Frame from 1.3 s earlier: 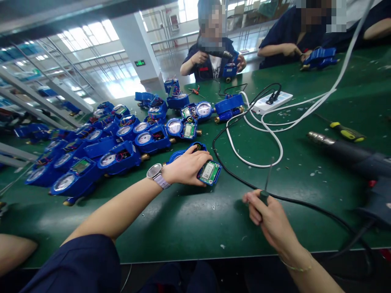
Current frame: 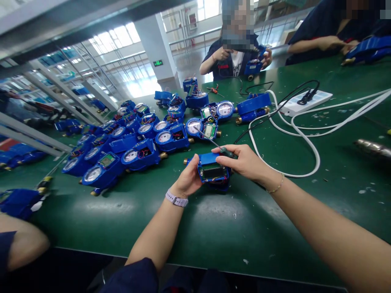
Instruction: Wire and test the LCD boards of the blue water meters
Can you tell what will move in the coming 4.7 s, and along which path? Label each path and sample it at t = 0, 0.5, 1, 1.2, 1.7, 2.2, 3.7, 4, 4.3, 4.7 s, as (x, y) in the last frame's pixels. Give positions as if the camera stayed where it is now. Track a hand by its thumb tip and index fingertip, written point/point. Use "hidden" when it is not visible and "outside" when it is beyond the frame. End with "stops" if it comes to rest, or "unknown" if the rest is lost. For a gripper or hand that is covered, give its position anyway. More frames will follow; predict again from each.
screwdriver with dark green handle: (221, 149) (234, 145) (218, 172) (212, 182) (212, 179) (212, 179) (216, 174) (208, 182) (216, 182) hidden
LCD board in blue housing: (213, 168) (204, 170) (193, 184) (191, 186) (190, 187) (192, 187) stops
left hand: (200, 152)/(218, 159) (196, 161)/(212, 152) (181, 170)/(196, 166) (173, 172)/(196, 170) (173, 174)/(196, 169) (174, 175)/(196, 170) (177, 175)/(201, 173) (176, 177)/(201, 172) (176, 179)/(200, 173) (180, 178)/(199, 173)
right hand: (215, 158)/(211, 154) (233, 150)/(226, 149) unknown

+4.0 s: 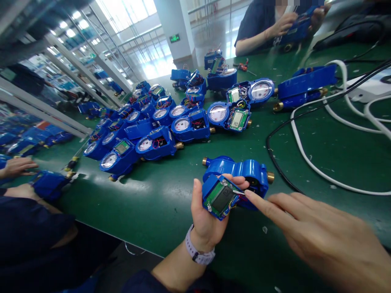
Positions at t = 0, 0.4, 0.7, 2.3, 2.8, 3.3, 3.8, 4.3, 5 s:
screwdriver with dark green handle: (244, 195) (257, 197) hidden hidden hidden hidden (247, 187) (236, 188) (235, 192)
right hand: (293, 215)/(250, 196) (287, 214)/(246, 193) (276, 208)/(237, 190) unknown

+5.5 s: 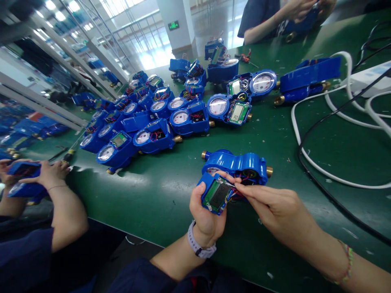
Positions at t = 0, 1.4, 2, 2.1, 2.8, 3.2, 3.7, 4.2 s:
screwdriver with dark green handle: (233, 186) hidden hidden hidden hidden (276, 234) (290, 256) (303, 278)
LCD board in blue housing: (216, 194) (224, 200) (223, 199) (222, 200) (220, 201) (222, 207) (225, 211) (227, 201)
left hand: (205, 180)/(224, 176) (214, 187)/(234, 180) (213, 186)/(237, 183) (213, 187)/(236, 182) (212, 189)/(234, 183) (208, 191)/(230, 183) (211, 201)/(223, 182) (199, 204)/(231, 169)
right hand: (248, 191)/(234, 188) (241, 185)/(248, 200) (241, 189)/(250, 201) (243, 188)/(248, 200) (236, 190)/(244, 202) (278, 230)/(265, 233) outside/(242, 281) outside/(295, 248)

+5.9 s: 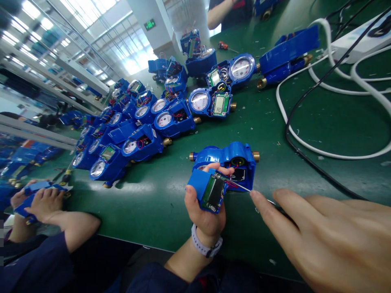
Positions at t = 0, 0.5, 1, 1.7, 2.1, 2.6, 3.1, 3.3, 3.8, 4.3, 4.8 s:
screwdriver with dark green handle: hidden hidden (246, 190) (245, 189) (246, 188) (245, 189) (237, 182) (230, 179) (237, 182) stops
left hand: (185, 182)/(215, 169) (189, 183)/(210, 167) (188, 184)/(206, 166) (187, 181)/(210, 167) (188, 181)/(211, 168) (190, 183)/(211, 170) (189, 181)/(211, 170) (188, 180)/(210, 166) (188, 181)/(211, 170) (195, 187)/(213, 171) (196, 186)/(214, 169)

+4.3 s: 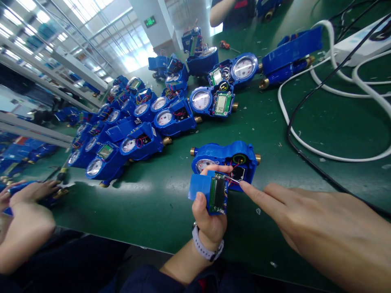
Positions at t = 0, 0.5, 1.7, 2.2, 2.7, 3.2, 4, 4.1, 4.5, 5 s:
screwdriver with dark green handle: (238, 183) (236, 184) (234, 183) (232, 180) (235, 181) (234, 181) (231, 179) stops
left hand: (197, 188)/(216, 172) (198, 187)/(217, 170) (195, 188)/(215, 172) (191, 182)/(214, 174) (190, 183)/(213, 171) (194, 186)/(214, 171) (189, 182)/(211, 167) (190, 183)/(212, 170) (190, 183)/(213, 169) (189, 179)/(214, 168)
right hand: (291, 211)/(247, 191) (282, 202)/(240, 189) (276, 206)/(240, 188) (264, 192)/(236, 184) (275, 197)/(240, 185) (272, 200)/(237, 186) (261, 187)/(234, 182) (263, 190)/(235, 183) (257, 190)/(234, 183) (261, 187)/(235, 181)

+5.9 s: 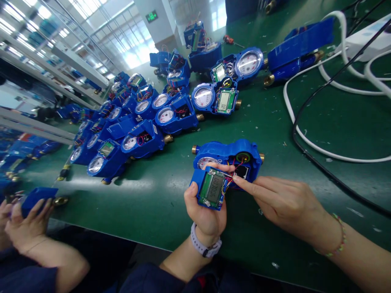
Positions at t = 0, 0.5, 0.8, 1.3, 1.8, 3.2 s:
screwdriver with dark green handle: (232, 177) (232, 179) (236, 175) (239, 179) hidden (244, 183)
left hand: (193, 179)/(214, 169) (189, 178)/(212, 164) (191, 180)/(215, 166) (194, 184)/(218, 169) (193, 181)/(218, 167) (204, 195)/(221, 173)
right hand: (258, 187)/(234, 180) (263, 186)/(236, 181) (275, 188)/(243, 181) (286, 199)/(244, 185) unknown

